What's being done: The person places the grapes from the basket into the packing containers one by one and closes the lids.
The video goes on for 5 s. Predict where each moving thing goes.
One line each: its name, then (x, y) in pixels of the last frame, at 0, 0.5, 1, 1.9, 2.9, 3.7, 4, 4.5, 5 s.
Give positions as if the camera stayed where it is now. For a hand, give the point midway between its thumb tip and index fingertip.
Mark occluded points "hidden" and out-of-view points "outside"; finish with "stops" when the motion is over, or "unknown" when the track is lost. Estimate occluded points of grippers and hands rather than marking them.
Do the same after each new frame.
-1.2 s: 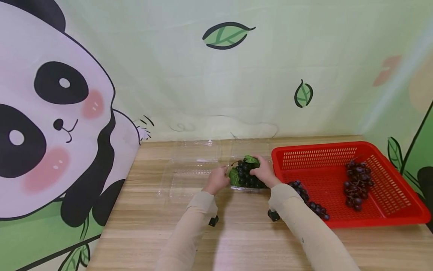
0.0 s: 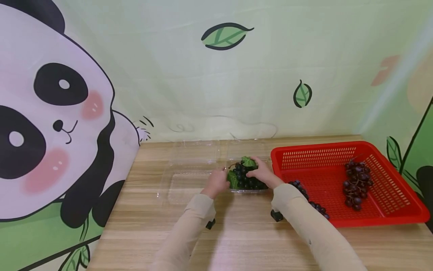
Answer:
left hand: (224, 173) (224, 175) (223, 176) (219, 179) (220, 162) (223, 158) stops
right hand: (244, 163) (245, 157) (246, 154) (247, 154) (249, 153) (247, 158) stops

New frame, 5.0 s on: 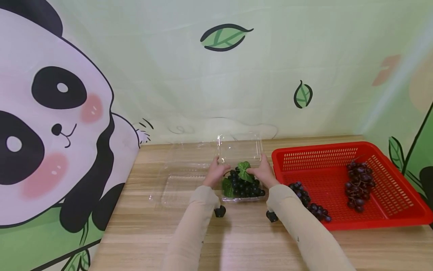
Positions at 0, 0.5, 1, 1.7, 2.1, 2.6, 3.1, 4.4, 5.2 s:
left hand: (221, 158) (219, 157) (219, 154) (219, 151) (217, 150) (217, 150) (217, 150) (218, 161) (218, 169)
right hand: (249, 158) (250, 156) (251, 154) (251, 150) (251, 147) (252, 144) (253, 143) (252, 158) (254, 167)

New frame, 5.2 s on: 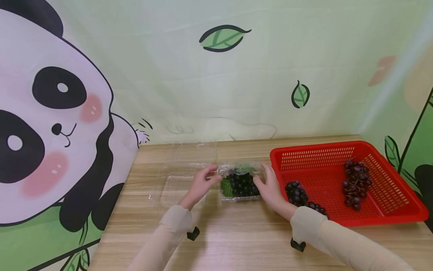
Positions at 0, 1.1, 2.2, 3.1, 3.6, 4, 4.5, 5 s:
left hand: (217, 169) (218, 179) (219, 181) stops
right hand: (252, 166) (253, 181) (253, 188) (253, 191) (253, 191) (253, 190) (254, 189) (258, 185)

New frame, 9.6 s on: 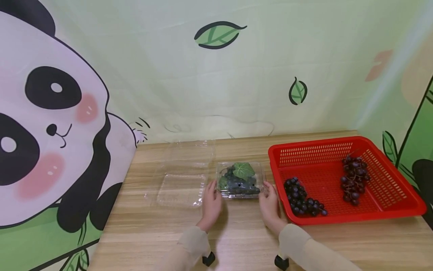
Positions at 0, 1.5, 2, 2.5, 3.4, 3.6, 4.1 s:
dark grape bunch with green leaves: (239, 180) (239, 177) (239, 172) (238, 169) (238, 168) (238, 166) (237, 161)
clear plastic clamshell container: (239, 181) (240, 178) (239, 173) (239, 171) (238, 170) (238, 168) (238, 162)
right hand: (257, 183) (246, 182) (245, 177) (245, 174) (242, 185) (242, 182) (242, 175)

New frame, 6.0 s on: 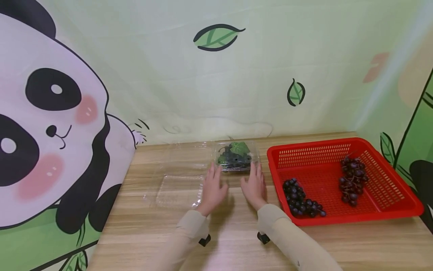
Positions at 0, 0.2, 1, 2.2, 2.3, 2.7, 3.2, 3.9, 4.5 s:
left hand: (220, 170) (215, 168) (183, 165) (159, 176) (158, 177) (158, 179) (158, 182) stops
right hand: (243, 166) (242, 166) (234, 169) (235, 169) (237, 169) (247, 166) (263, 161) (279, 166) (283, 176)

